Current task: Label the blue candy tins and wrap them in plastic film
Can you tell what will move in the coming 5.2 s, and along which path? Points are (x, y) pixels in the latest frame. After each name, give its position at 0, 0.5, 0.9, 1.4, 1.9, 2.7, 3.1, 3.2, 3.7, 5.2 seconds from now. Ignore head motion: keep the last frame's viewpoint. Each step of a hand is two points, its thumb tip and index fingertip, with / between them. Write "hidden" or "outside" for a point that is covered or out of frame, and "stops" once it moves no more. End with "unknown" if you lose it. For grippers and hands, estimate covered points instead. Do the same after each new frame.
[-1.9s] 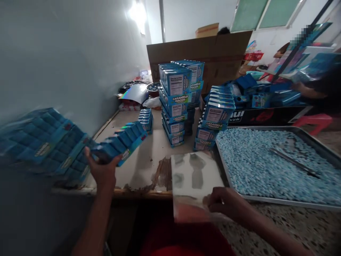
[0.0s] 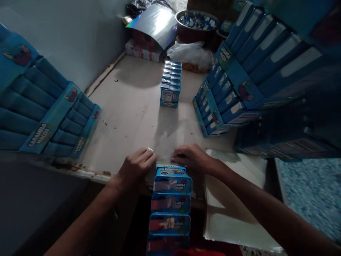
tray of blue candy tins: (170, 210) (170, 210) (170, 210) (170, 210) (170, 210) (167, 216) (173, 213) (175, 211) (175, 209) (164, 226)
clear plastic film sleeve: (165, 142) (169, 146) (169, 149) (171, 139) (169, 147) (169, 153) (181, 147) (185, 149) (179, 150) (168, 218)
left hand: (153, 159)/(153, 163) (150, 155)/(149, 163) (150, 167)/(149, 172) (151, 159)/(151, 163) (152, 165)/(153, 169) (146, 171)/(149, 167) (160, 161)/(164, 164) (162, 159)/(168, 163) (156, 160)/(155, 159) outside/(146, 242)
right hand: (173, 161)/(174, 163) (184, 165)/(185, 168) (189, 166)/(188, 172) (192, 157)/(195, 153) (186, 161)/(187, 165) (195, 176)/(190, 178) (201, 171)/(203, 181) (203, 177)/(200, 182) (200, 181)/(198, 178) (195, 255)/outside

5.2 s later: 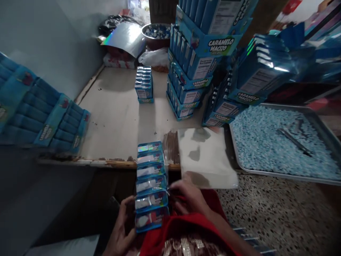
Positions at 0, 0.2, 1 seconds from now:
tray of blue candy tins: (151, 186) (154, 185) (155, 148)
clear plastic film sleeve: (152, 178) (154, 181) (155, 148)
left hand: (140, 215)/(137, 194) (152, 214)/(140, 184) (149, 176)/(146, 165)
right hand: (174, 197)/(173, 198) (166, 190)/(165, 180) (164, 176)/(163, 173)

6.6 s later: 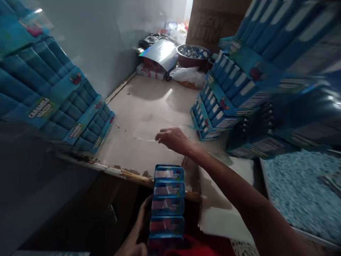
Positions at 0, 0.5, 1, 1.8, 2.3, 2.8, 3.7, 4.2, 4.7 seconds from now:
tray of blue candy tins: (168, 206) (169, 197) (169, 197) (169, 197) (169, 197) (169, 197) (170, 194) (168, 198) (169, 201)
clear plastic film sleeve: (160, 124) (158, 132) (164, 140) (173, 140) (175, 130) (177, 141) (176, 155) (174, 176) (173, 203)
left hand: (151, 230)/(156, 196) (151, 152)/(152, 154) (154, 160)/(155, 165) (157, 164)/(158, 162) (158, 146)/(158, 147) (158, 156)/(157, 161) (157, 168)/(157, 168) (150, 204)/(157, 200) (158, 235)/(151, 203)
right hand: (161, 140)/(156, 143) (165, 152)/(165, 153) (183, 164)/(181, 167) (199, 167)/(198, 165) (165, 150)/(163, 145) (192, 162)/(190, 163) (191, 170)/(192, 168) unknown

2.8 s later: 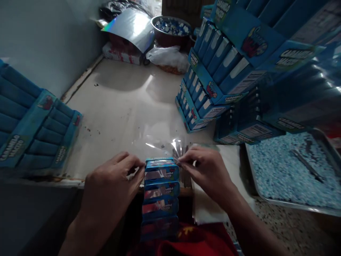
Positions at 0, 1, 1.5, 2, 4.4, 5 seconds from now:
tray of blue candy tins: (161, 199) (161, 198) (160, 201) (159, 203) (55, 145) (65, 141)
clear plastic film sleeve: (161, 144) (162, 158) (161, 181) (159, 200) (56, 144) (65, 141)
left hand: (141, 164)/(141, 169) (143, 173)/(144, 172) (141, 215)/(147, 209) (153, 246)/(142, 213) unknown
right hand: (182, 162)/(179, 165) (182, 169)/(182, 167) unknown

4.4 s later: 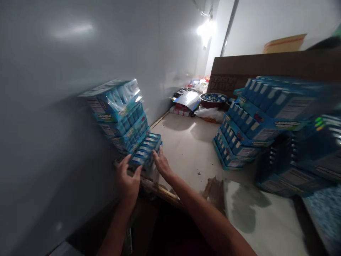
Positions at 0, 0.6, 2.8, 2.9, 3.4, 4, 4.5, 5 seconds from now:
tray of blue candy tins: (277, 102) (277, 102) (181, 189) (188, 195) (194, 203) (201, 211) stops
clear plastic film sleeve: hidden (267, 237) (225, 157) (214, 151) (199, 155) (185, 155) (192, 163) (200, 170)
right hand: (156, 151)/(160, 146) outside (218, 165)/(221, 169) (209, 160)/(209, 162) (201, 170)/(201, 171) (190, 162)/(189, 163) (197, 173)/(202, 175) (214, 191)/(214, 196)

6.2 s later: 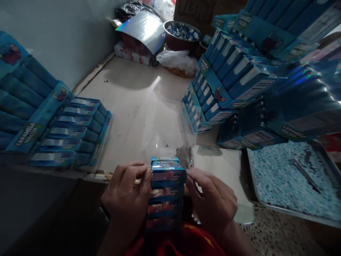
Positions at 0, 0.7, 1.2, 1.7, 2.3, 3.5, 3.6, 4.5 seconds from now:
tray of blue candy tins: (166, 195) (165, 194) (164, 195) (161, 212) (167, 182) (171, 183) (156, 184) (60, 123)
clear plastic film sleeve: (166, 146) (166, 147) (166, 158) (164, 204) (168, 182) (171, 187) (156, 188) (60, 123)
left hand: (147, 167)/(147, 169) (148, 161)/(146, 160) (145, 175)/(150, 176) outside (165, 230)/(149, 195) (170, 215)/(164, 182) (152, 221)/(153, 184) unknown
right hand: (191, 180)/(185, 174) (181, 167)/(179, 163) (181, 181)/(180, 185) outside (192, 227)/(190, 207) (178, 180)/(175, 159) (165, 179)/(164, 151) (211, 221)/(207, 205)

